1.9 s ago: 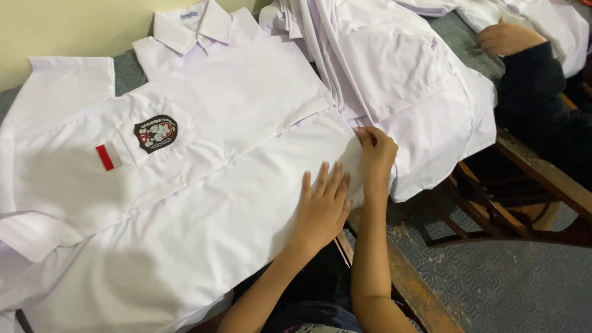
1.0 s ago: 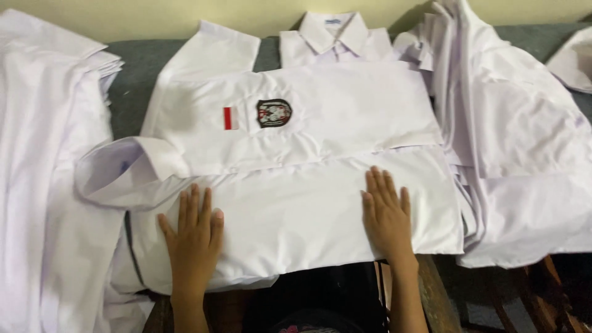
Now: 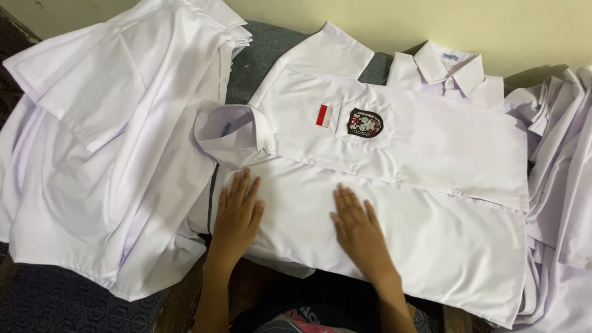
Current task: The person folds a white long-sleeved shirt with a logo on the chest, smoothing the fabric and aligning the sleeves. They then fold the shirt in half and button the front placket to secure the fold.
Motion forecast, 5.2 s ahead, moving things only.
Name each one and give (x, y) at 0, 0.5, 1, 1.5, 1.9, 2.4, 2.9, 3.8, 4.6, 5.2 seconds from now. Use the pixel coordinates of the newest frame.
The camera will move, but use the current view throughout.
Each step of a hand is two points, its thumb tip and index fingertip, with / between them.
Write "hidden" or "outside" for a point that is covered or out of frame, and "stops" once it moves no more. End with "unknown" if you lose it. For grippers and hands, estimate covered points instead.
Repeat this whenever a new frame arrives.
left hand: (262, 203)/(260, 177) (302, 181)/(309, 171) (300, 163)/(308, 156) (307, 159)/(305, 156) stops
right hand: (332, 220)/(334, 191) (329, 187)/(325, 175) (323, 158)/(321, 151) (313, 158)/(317, 155) (316, 156)/(317, 153) (312, 158)/(315, 155) (313, 156)/(319, 156) (315, 156)/(318, 156) (317, 153)/(315, 151) (309, 158)/(315, 151)

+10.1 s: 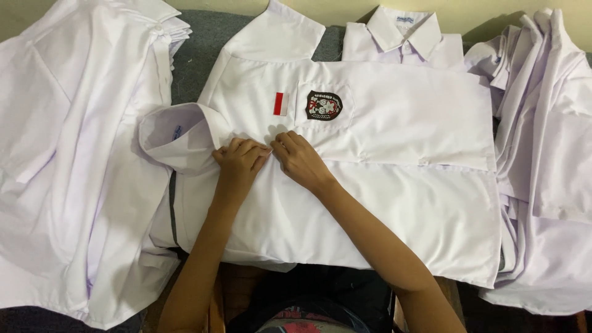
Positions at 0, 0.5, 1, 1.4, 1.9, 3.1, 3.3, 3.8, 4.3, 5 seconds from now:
left hand: (267, 154)/(265, 157) (267, 153)/(267, 150) (266, 151)/(265, 151) (268, 154)/(267, 152) (271, 155)/(268, 152) (266, 155)/(264, 152) (272, 154)/(269, 150) (279, 163)/(268, 165) (276, 150)/(282, 156) (271, 158)/(274, 173)

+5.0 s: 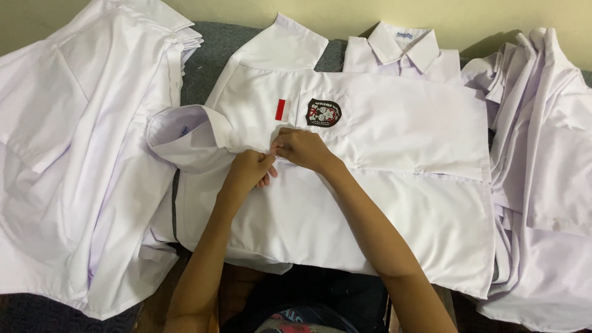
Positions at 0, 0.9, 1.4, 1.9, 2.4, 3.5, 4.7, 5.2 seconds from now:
left hand: (272, 159)/(274, 175) (256, 158)/(262, 151) (256, 161)/(259, 138) (211, 140)/(216, 136) (209, 129)/(196, 131) (270, 153)/(267, 157) (281, 130)/(278, 106) (280, 144)/(274, 117)
right hand: (276, 152)/(275, 149) (276, 150)/(278, 146) (293, 165)/(285, 147) (309, 169)/(300, 149) (304, 176)/(296, 154) (312, 176)/(303, 162) (294, 150)/(292, 125) (335, 152)/(347, 127)

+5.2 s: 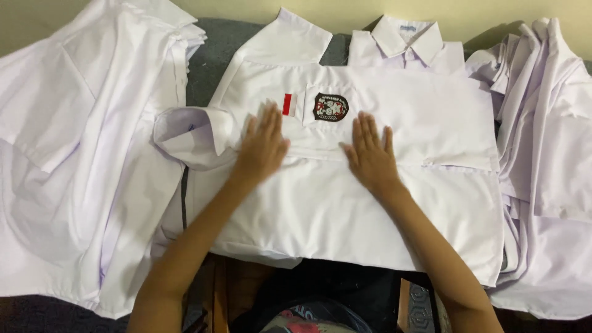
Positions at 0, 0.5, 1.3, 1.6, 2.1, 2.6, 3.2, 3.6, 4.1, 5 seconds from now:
left hand: (287, 138)/(281, 111) (277, 196)/(268, 162) (327, 154)/(321, 152) (332, 148)/(324, 148) (327, 144)/(321, 146) stops
right hand: (343, 145)/(354, 121) (329, 184)/(323, 162) (341, 172)/(343, 170) (334, 163)/(331, 158) (327, 158)/(330, 153) (329, 157)/(331, 154) (323, 159)/(330, 154) (323, 160)/(330, 154) (324, 157)/(329, 157) (330, 156)/(331, 155)

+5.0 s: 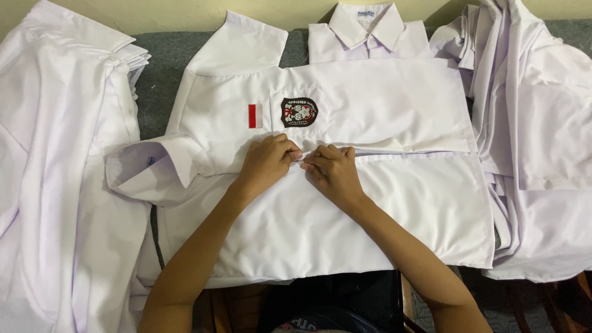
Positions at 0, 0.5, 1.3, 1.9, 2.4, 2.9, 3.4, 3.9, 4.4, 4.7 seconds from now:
left hand: (297, 153)/(298, 158) (299, 162)/(300, 156) (297, 161)/(296, 159) (295, 164)/(291, 165) (296, 166)/(291, 168) (292, 163)/(289, 161) (291, 163)/(288, 161) (292, 164)/(288, 165) stops

